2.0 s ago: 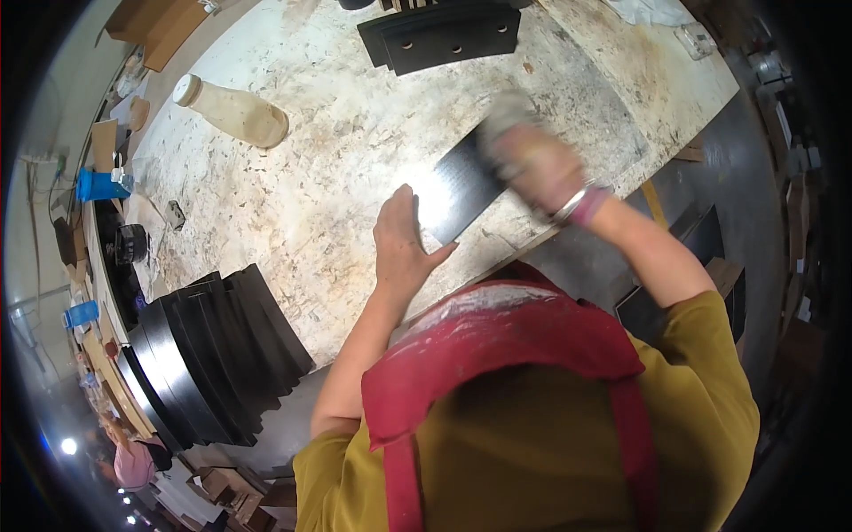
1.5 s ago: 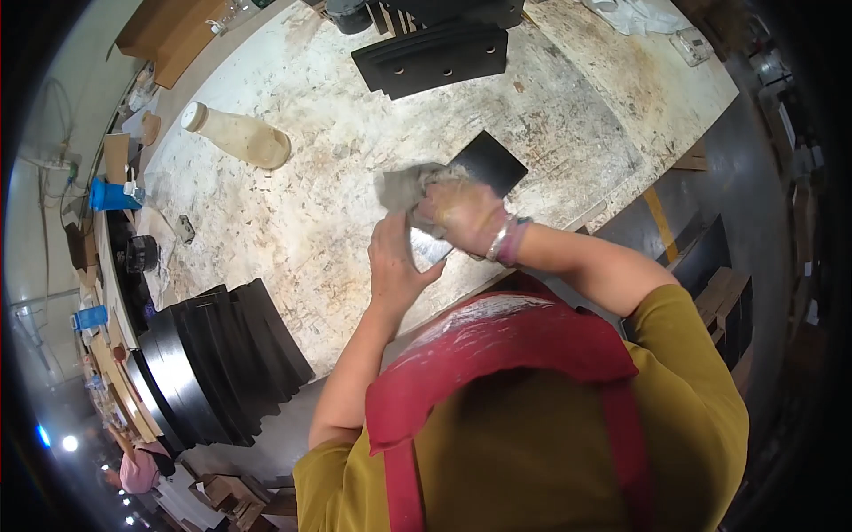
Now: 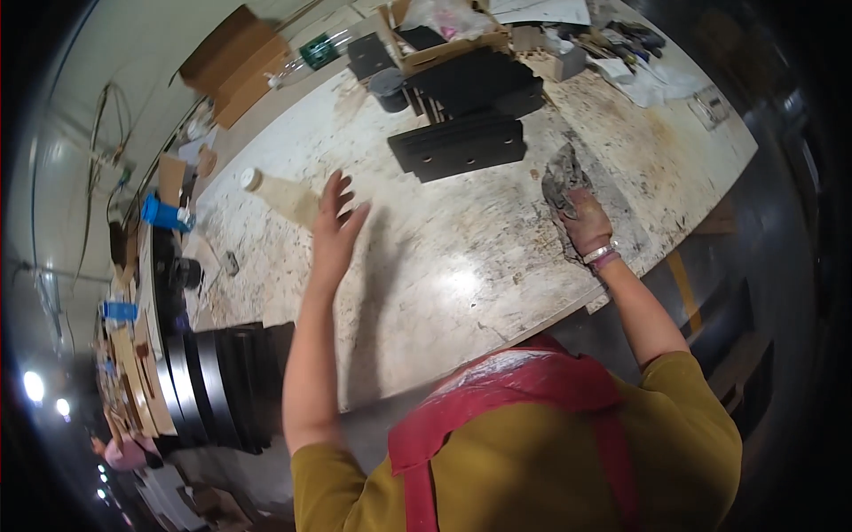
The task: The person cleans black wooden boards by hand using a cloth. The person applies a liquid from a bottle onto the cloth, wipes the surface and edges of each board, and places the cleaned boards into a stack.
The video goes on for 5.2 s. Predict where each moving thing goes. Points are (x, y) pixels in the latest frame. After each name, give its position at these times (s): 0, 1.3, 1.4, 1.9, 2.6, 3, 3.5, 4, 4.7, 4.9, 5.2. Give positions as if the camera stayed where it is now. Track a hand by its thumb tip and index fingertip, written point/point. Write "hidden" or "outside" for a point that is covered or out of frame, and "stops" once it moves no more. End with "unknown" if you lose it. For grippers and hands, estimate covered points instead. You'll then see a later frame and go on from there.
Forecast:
dirty gray cloth: (564, 184) (588, 204) (576, 214) (513, 193) (518, 200) (570, 214) (461, 248) (521, 213) (537, 183) (550, 172) (542, 170)
black wooden board: (466, 150) (467, 228) (476, 258) (475, 270) (474, 271) (478, 270) (459, 279) (465, 274) (450, 286) (459, 278) (370, 313)
left hand: (362, 212)/(336, 177) (410, 230)/(414, 225) (427, 276)/(414, 257) (459, 323)/(428, 276) (456, 322)/(420, 277) (459, 321)/(440, 277) (416, 293)/(463, 302) (417, 295)/(464, 303) (399, 311)/(387, 325) (468, 308)/(437, 267) (390, 358)/(347, 323)
right hand: (560, 215)/(566, 195) (573, 197)/(581, 186) (573, 198)/(578, 184) (500, 226)/(495, 219) (507, 222)/(504, 212) (563, 211)/(570, 189) (481, 266)/(475, 260) (521, 230)/(519, 218) (544, 203)/(549, 176) (549, 191)/(553, 170) (548, 186)/(551, 168)

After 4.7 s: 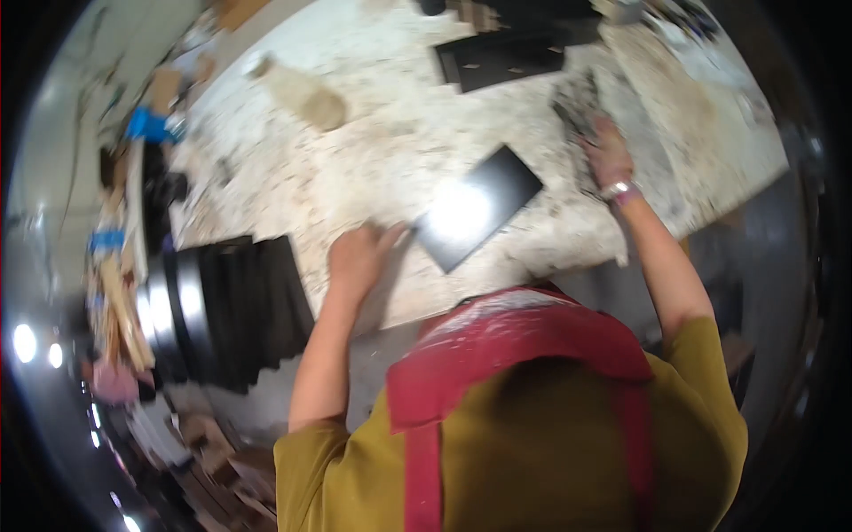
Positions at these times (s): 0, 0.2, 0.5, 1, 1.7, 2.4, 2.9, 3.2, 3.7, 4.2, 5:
dirty gray cloth: (579, 120) (592, 113) (581, 108) (588, 119) (573, 122) (602, 141) (538, 148) (631, 151) (596, 181) (576, 201) (587, 178)
plastic bottle with white cap: (301, 93) (301, 93) (301, 93) (301, 93) (301, 93) (301, 93) (301, 93) (301, 93) (298, 83) (469, 139) (425, 88)
black wooden board: (477, 207) (489, 200) (389, 227) hidden hidden hidden hidden hidden hidden hidden hidden
black wooden board: (510, 61) (510, 61) (510, 61) (510, 61) (514, 59) (544, 198) (525, 208) stops
left hand: (415, 229)/(396, 244) (493, 236)/(465, 183) (405, 285)/(357, 237) (205, 310)/(172, 290) (484, 81)/(447, 67) (494, 213)/(488, 201) (492, 219)/(491, 201) (456, 212)/(458, 211) (318, 71)/(271, 72) (473, 158)/(520, 130) (421, 109)/(414, 62)
right hand: (583, 141)/(592, 116) (588, 132)/(595, 112) (585, 126)/(591, 109) (585, 138)/(596, 120) (575, 149)/(582, 132) (589, 138)/(589, 125) (554, 170)/(540, 153) (631, 134)/(633, 123) (635, 164)/(603, 152) (577, 201)/(565, 181) (601, 147)/(568, 140)

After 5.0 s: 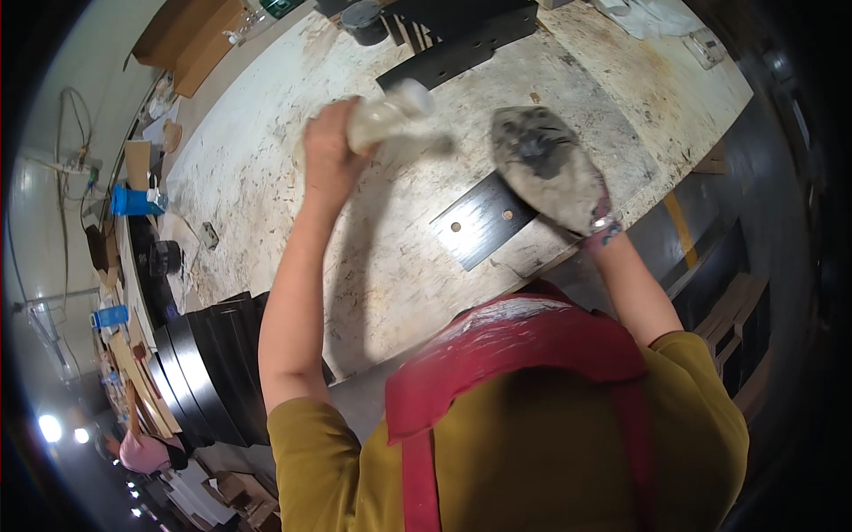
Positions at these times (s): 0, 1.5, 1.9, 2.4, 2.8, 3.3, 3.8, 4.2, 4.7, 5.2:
dirty gray cloth: (546, 166) (514, 136) (532, 136) (513, 148) (493, 151) (460, 181) (466, 167) (564, 137) (506, 150) (606, 172)
plastic bottle with white cap: (373, 122) (290, 123) stops
black wooden board: (490, 217) (475, 214) (473, 218) (471, 219) (465, 223) (468, 216) (489, 210) (487, 210) (488, 212) (495, 210)
left hand: (375, 143)/(357, 100) (486, 257)/(462, 211) (479, 263)/(449, 213) (477, 263)/(443, 210) (480, 264)/(441, 210) (478, 265)/(436, 213) (472, 263)/(428, 212) (473, 264)/(427, 208) (474, 268)/(430, 213) (483, 261)/(463, 203)
right hand: (551, 133)/(519, 134) (510, 162)/(504, 155) (528, 146)/(524, 132) (508, 162)/(503, 161) (482, 182)/(481, 174) (465, 197)/(463, 185) (461, 192)/(455, 185) (557, 150)/(546, 135) (511, 195)/(503, 192) (614, 158)/(621, 137)

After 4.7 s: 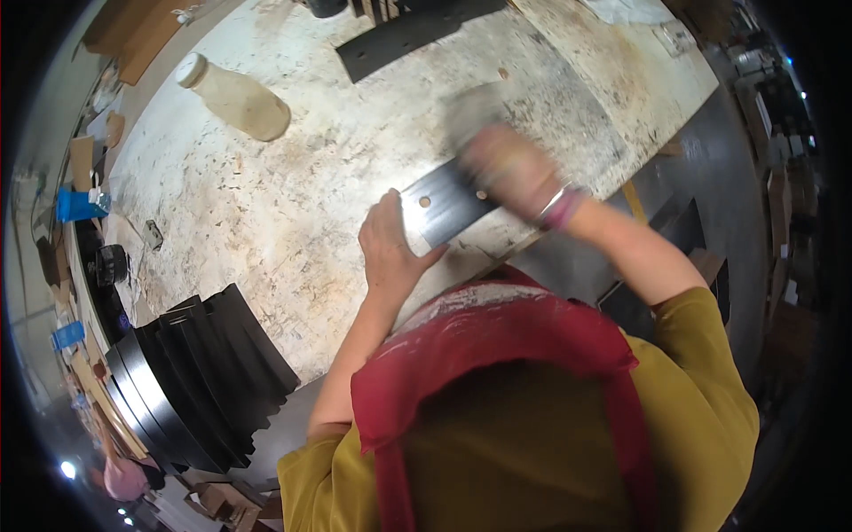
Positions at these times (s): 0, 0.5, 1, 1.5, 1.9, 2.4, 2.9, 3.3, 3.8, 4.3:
dirty gray cloth: (475, 126) (576, 151) (491, 110) (508, 114) (520, 109) (477, 83) (487, 78) (485, 75) (498, 79) (470, 76)
black wooden board: (467, 190) (472, 186) (447, 188) (440, 178) (440, 178) (421, 188) (153, 417) (133, 424) hidden hidden
left hand: (440, 251)/(393, 193) (450, 244)/(430, 181) (401, 208)/(453, 210) (397, 207)/(445, 208) (381, 205)/(436, 212) (410, 246)/(410, 242) (195, 487)/(187, 479) (146, 466)/(155, 469) (100, 409)/(85, 398) (349, 74)/(341, 61)
right hand: (480, 173)/(471, 170) (584, 138)/(592, 117) (479, 135)/(477, 132) (496, 141)/(488, 135) (513, 110)/(506, 103) (496, 98)/(481, 80) (497, 89)/(493, 68) (497, 84)/(495, 65) (506, 99)/(505, 74) (478, 105)/(475, 94)

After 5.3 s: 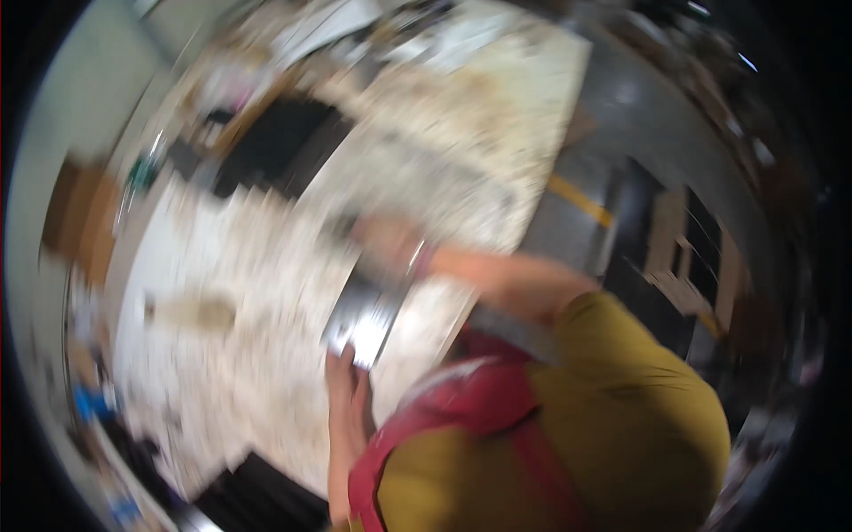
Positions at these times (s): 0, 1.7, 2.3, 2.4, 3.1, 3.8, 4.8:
dirty gray cloth: (351, 234) (376, 252) (379, 237) (373, 246) (424, 209) (443, 178) (462, 184)
black wooden board: (369, 309) (380, 333) (380, 325) (376, 325) (374, 317) outside hidden
left hand: (353, 345)/(345, 328) (391, 387)/(336, 352) (392, 375)/(348, 354) (391, 374)/(345, 353) (391, 373)/(339, 352) outside (295, 198)/(261, 200)
right hand: (369, 258)/(361, 244) (395, 277)/(386, 274) (372, 257)/(373, 258) (372, 273)/(373, 274) (415, 222)/(415, 212) (437, 184)/(434, 165) (453, 177)/(445, 168)

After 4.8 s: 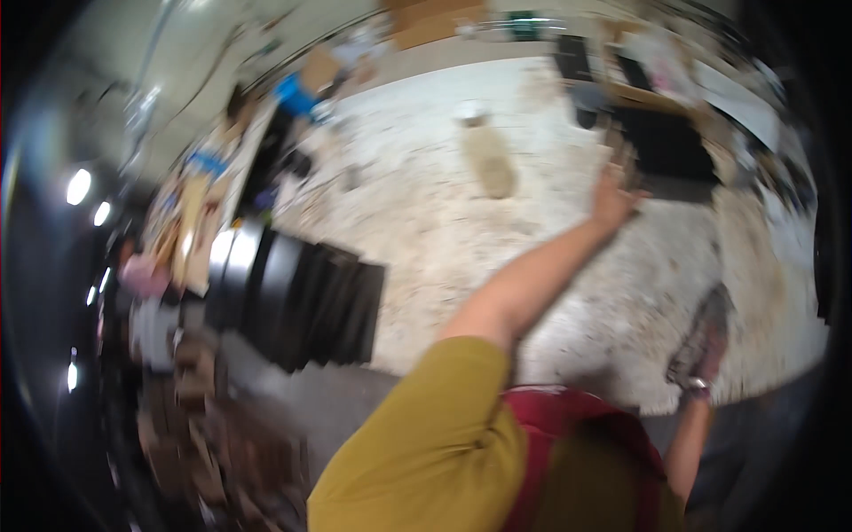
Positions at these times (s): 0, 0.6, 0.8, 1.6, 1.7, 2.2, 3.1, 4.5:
dirty gray cloth: (703, 332) (710, 250) (715, 291) (650, 276) (587, 284) (640, 267) (680, 287) (647, 316)
plastic bottle with white cap: (487, 154) (487, 154) (487, 154) (487, 154) (487, 154) (487, 154) (487, 154) (575, 233)
black wooden board: (672, 189) (647, 188) (615, 269) (600, 319) (603, 319) (597, 321) stops
left hand: (639, 196)/(616, 163) (616, 196)/(603, 190) (590, 266)/(576, 270) (553, 350)/(555, 291) (553, 348)/(556, 293) (554, 351)/(561, 294) (547, 347)/(552, 289) (545, 236)/(567, 193)
right hand: (706, 322)/(709, 308) (727, 229)/(716, 222) (736, 272)/(727, 263) (625, 293)/(625, 288) (596, 300)/(595, 294) (621, 284)/(620, 280) (683, 261)/(687, 254) (651, 293)/(648, 273)

